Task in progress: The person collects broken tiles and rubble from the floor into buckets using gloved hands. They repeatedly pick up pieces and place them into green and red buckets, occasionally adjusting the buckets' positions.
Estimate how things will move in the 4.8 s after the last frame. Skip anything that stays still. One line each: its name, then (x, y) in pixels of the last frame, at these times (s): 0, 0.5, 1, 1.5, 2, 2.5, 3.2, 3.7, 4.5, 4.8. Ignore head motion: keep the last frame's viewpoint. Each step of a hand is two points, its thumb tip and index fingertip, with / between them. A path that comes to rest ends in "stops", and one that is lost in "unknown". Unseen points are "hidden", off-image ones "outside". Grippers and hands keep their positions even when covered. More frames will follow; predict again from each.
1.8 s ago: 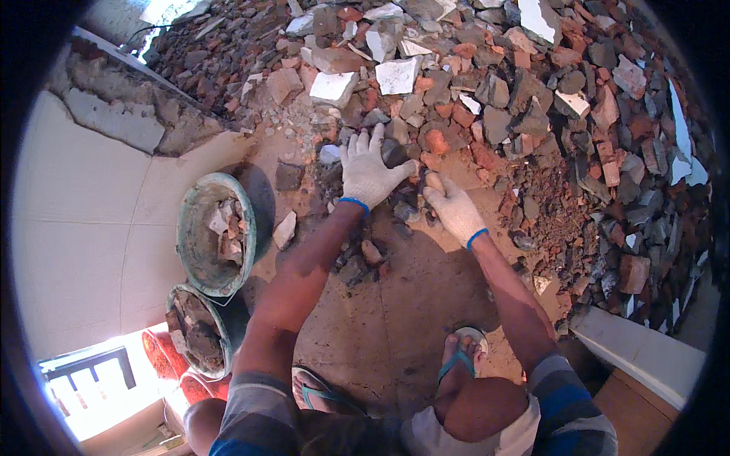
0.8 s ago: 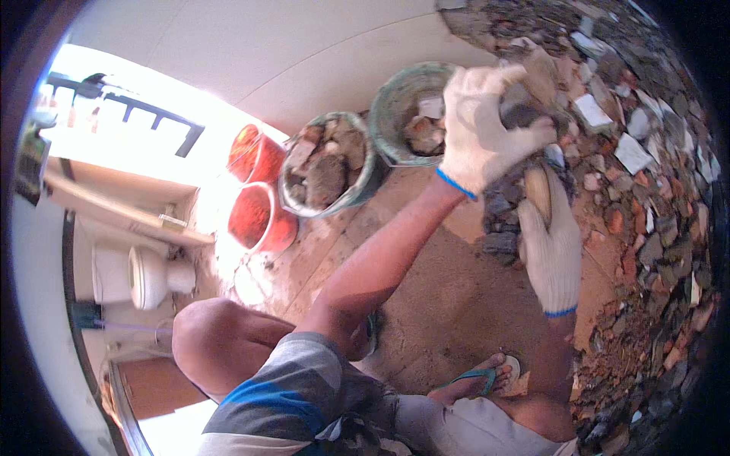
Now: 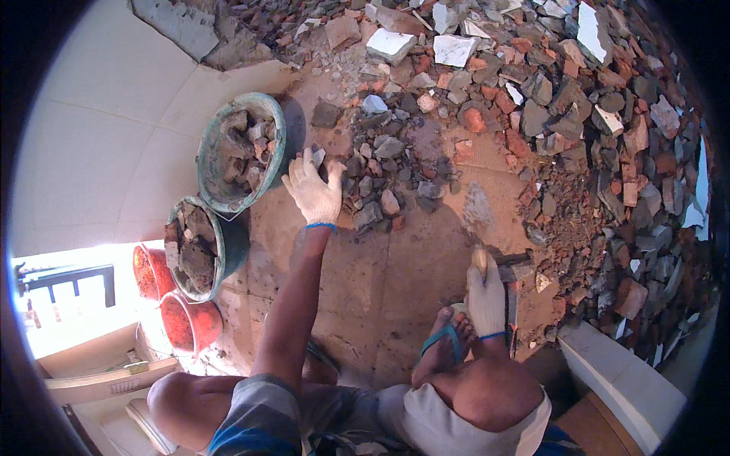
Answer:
trowel with wooden handle: (479, 228) (401, 202) (394, 213) (270, 145) (488, 154) (503, 160) (425, 135) (401, 180) (287, 136) (508, 183)
dark square rubble chunk: (326, 113) (326, 113) (326, 113) (326, 113) (326, 113) (326, 113) (361, 107) hidden hidden hidden
left hand: (342, 165)/(311, 151) (367, 173)/(344, 155) (386, 178)/(364, 159) (242, 116)/(209, 118) (360, 144)/(343, 129) (341, 133)/(309, 121) (374, 110)/(347, 97) (398, 152)/(376, 128) (216, 155)/(199, 147) (386, 148)/(363, 117)
right hand: (471, 268)/(482, 253) (403, 222)/(409, 206) (395, 238)/(401, 220) (307, 182)/(304, 134) (495, 195)/(511, 176) (510, 171)/(510, 174) (427, 161)/(434, 148) (404, 198)/(406, 189) (317, 196)/(322, 154) (501, 217)/(513, 206)

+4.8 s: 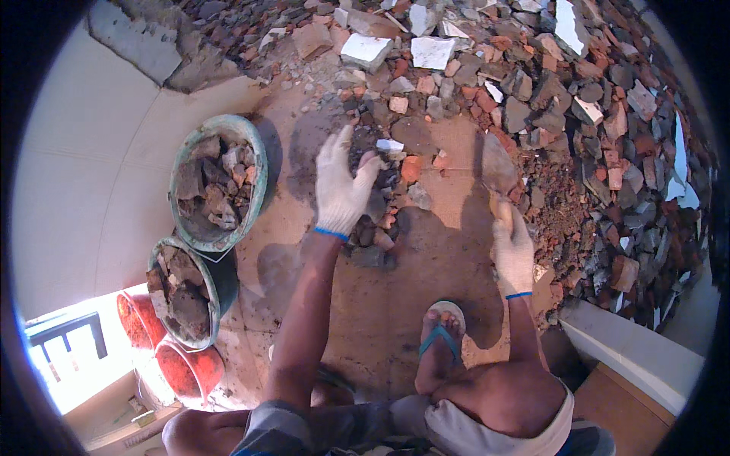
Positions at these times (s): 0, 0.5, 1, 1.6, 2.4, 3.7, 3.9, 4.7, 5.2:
trowel with wooden handle: (497, 182) (425, 187) (408, 199) (256, 139) (456, 222) (368, 135) (420, 251) (440, 214) (396, 210)
small white tile piece: (389, 145) (374, 160) (360, 176) hidden hidden hidden hidden hidden hidden
orange brick fragment: (411, 168) (423, 158) (399, 164) (244, 199) stops
left hand: (373, 162)/(344, 130) (416, 163)/(398, 129) (389, 179)/(353, 145) (198, 211)/(186, 206) (379, 227)/(350, 193) (231, 195)/(182, 200) (316, 201)/(279, 171) (328, 200)/(298, 181) (367, 190)/(343, 165)
right hand: (496, 217)/(504, 204) (428, 205)/(427, 192) (415, 232)/(419, 210) (292, 199)/(289, 143) (464, 265)/(471, 249) (390, 205)/(392, 167) (455, 278)/(447, 262) (471, 244)/(461, 237) (404, 229)/(410, 205)

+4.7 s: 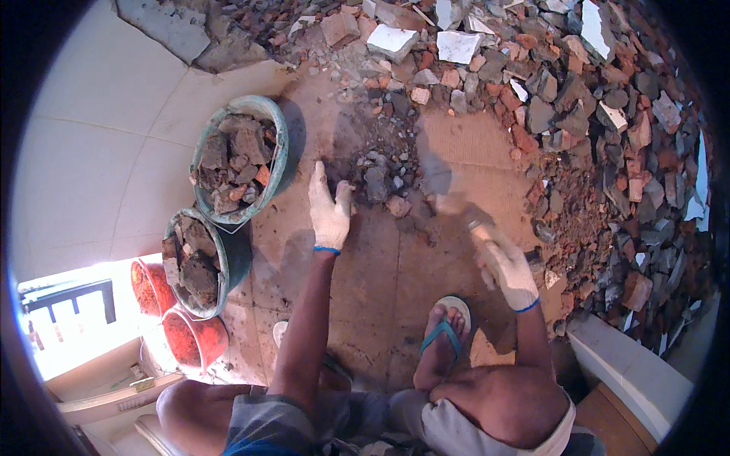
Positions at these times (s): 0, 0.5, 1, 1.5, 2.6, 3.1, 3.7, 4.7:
trowel with wooden handle: (456, 207) (413, 200) (406, 208) (322, 116) (492, 147) (440, 118) (424, 181) (389, 124)
left hand: (347, 185)/(318, 164) (386, 178)/(364, 152) (383, 176)/(366, 158) (240, 150)/(209, 147) (383, 159)/(344, 137) (399, 107)/(372, 86) (410, 157)/(388, 133) (242, 138)/(217, 127)
right hand: (483, 240)/(475, 233) (419, 220)/(428, 197) (409, 234)/(415, 214) (354, 180)/(356, 139) (498, 164)/(499, 164) (443, 129)/(443, 121) (431, 197)/(429, 189) (407, 169)/(414, 141)

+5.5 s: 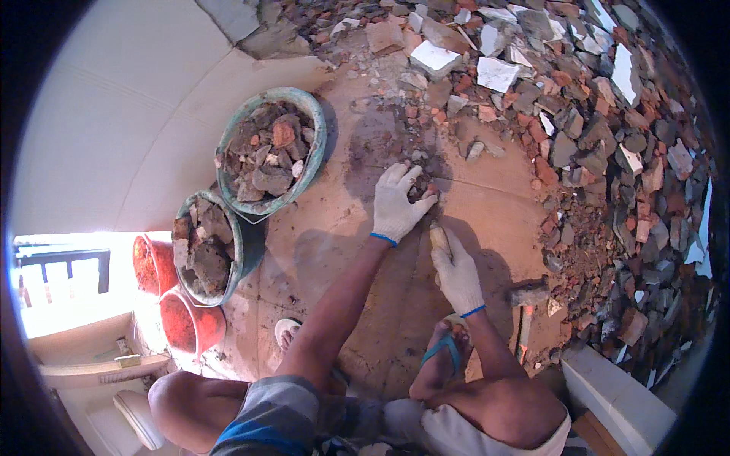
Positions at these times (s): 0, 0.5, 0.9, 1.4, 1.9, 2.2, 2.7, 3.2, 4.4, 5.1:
trowel with wooden handle: (436, 226) (414, 205) (292, 144) (532, 227) (463, 122) (460, 122) (447, 186) (405, 165) (438, 198) (382, 240)
left hand: (432, 198)/(417, 170) (397, 169)/(373, 138) (238, 143)/(222, 132) (412, 227)/(380, 186) (419, 139)/(383, 110) (425, 106)/(397, 78) (435, 158)/(412, 138) (368, 126)/(332, 104) (152, 266)/(143, 256) (137, 256)/(129, 247)
right hand: (437, 250)/(443, 229) (422, 245)/(426, 213) (327, 191)/(324, 146) (535, 246)/(532, 245) (474, 133)/(470, 132) (468, 133)/(464, 125) (456, 200)/(449, 192) (416, 194)/(413, 170) (443, 227)/(450, 204) (399, 253)/(398, 260)

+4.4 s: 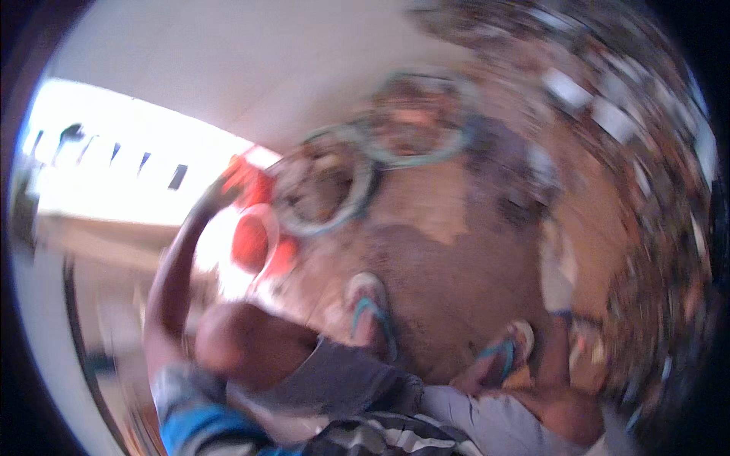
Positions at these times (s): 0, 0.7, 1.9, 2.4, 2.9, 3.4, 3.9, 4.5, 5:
trowel with wooden handle: (547, 211) (492, 229) (481, 203) (515, 182) (580, 284) (575, 315) (556, 376) (521, 432) (547, 425)
hammer with orange and black handle: (586, 348) (586, 348) (586, 348) (586, 348) (586, 348) (586, 348) (583, 423) outside outside
red plastic bucket: (248, 182) hidden (272, 102) (354, 100) (479, 147) (501, 153) stops
left hand: (252, 174)/(243, 164) (240, 160)/(233, 151) (222, 83)/(226, 76) (264, 48)/(272, 39) (453, 74)/(444, 73) (482, 97)/(480, 105) (475, 109)/(475, 116) stops
right hand: (544, 237)/(554, 221) (502, 246)/(494, 254) (496, 211)/(488, 219) (521, 202)/(511, 203) (554, 325)/(572, 323) (551, 360)/(570, 352) (556, 406)/(564, 398) outside/(536, 454) (515, 444)/(519, 449)

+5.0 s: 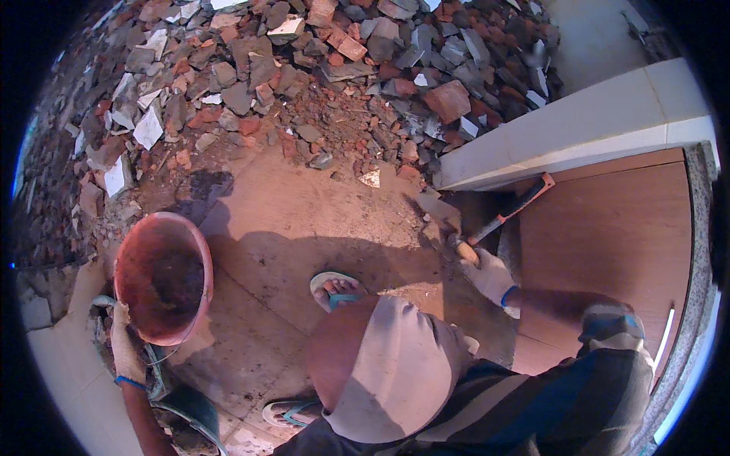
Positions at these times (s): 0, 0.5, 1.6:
trowel with wooden handle: (448, 228) (395, 215) (345, 177)
red plastic bucket: (163, 278) (176, 264) (223, 219)
left hand: (119, 303)/(129, 293) (125, 277)/(135, 279) (185, 157)/(185, 174)
right hand: (462, 266)/(472, 256) (382, 252)/(386, 253) (351, 192)/(350, 200)

